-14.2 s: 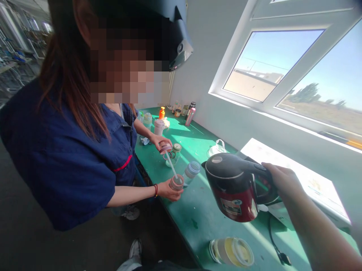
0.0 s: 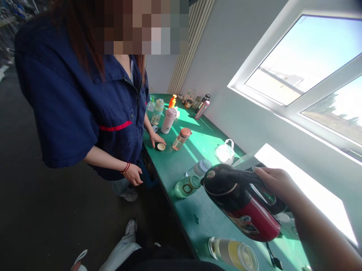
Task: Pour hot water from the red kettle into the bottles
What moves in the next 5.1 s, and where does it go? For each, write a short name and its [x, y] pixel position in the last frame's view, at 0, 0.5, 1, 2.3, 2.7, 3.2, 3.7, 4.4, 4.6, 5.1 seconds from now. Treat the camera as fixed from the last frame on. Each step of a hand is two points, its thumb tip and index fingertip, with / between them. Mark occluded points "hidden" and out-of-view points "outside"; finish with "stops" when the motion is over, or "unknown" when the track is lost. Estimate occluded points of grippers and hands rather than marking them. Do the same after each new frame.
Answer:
red and black electric kettle: [242, 203] [253, 194] hidden [220, 164] stops
white bottle lid with strap: hidden hidden hidden hidden [264, 261] [240, 243] [245, 244] [245, 250] stops
clear bottle with yellow band: [232, 254] [232, 254] [232, 254] [232, 254] [231, 249] [229, 243] [219, 239] [224, 245] stops
right hand: [255, 168]/[257, 183] [304, 183]/[308, 196] unknown

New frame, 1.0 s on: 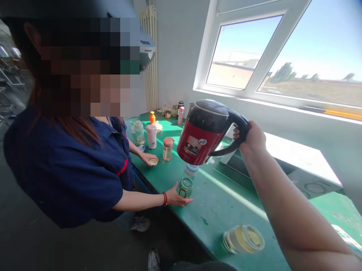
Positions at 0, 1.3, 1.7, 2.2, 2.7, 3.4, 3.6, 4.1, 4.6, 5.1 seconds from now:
white bottle lid with strap: hidden hidden [265, 236] [246, 229] [250, 227] [252, 233] [255, 233] [253, 232] [254, 237] [252, 236]
clear bottle with yellow band: [242, 240] [242, 240] [240, 237] [239, 233] [232, 234] [238, 238] stops

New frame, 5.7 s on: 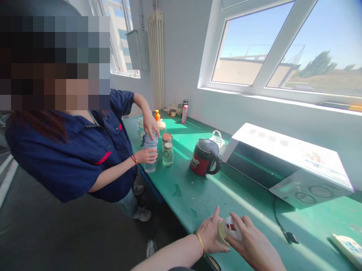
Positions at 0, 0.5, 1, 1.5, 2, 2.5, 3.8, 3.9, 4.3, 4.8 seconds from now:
translucent blue bottle: [150, 153] [150, 153] [150, 153] [150, 153] [172, 159] [172, 156] [193, 170] [194, 170] [195, 173] [199, 175]
clear bottle with coral lid: [167, 139] [167, 139] [167, 139] [167, 139] [167, 139] [167, 139] hidden hidden [150, 145] [166, 170]
left hand: [227, 256]/[217, 207] [178, 215]/[168, 195] [166, 207]/[160, 197] [175, 187]/[172, 176] [172, 170]/[169, 160] [178, 168]/[177, 160] unknown

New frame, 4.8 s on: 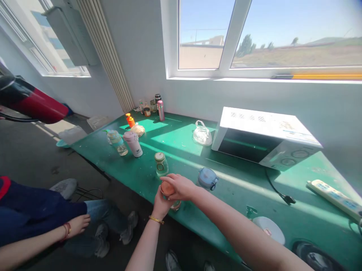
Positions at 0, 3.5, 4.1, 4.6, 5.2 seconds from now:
clear bottle with coral lid: [170, 193] [175, 195] [172, 208] [167, 230] outside
translucent green bottle: [162, 165] [160, 166] [142, 231] outside outside
left hand: [177, 197]/[167, 184] [153, 160]/[155, 159] [135, 210]/[136, 206] [163, 262]/[147, 241] outside
right hand: [170, 202]/[161, 179] [189, 184]/[192, 190] [157, 209]/[156, 210] [155, 250]/[152, 245] [184, 269]/[177, 269]

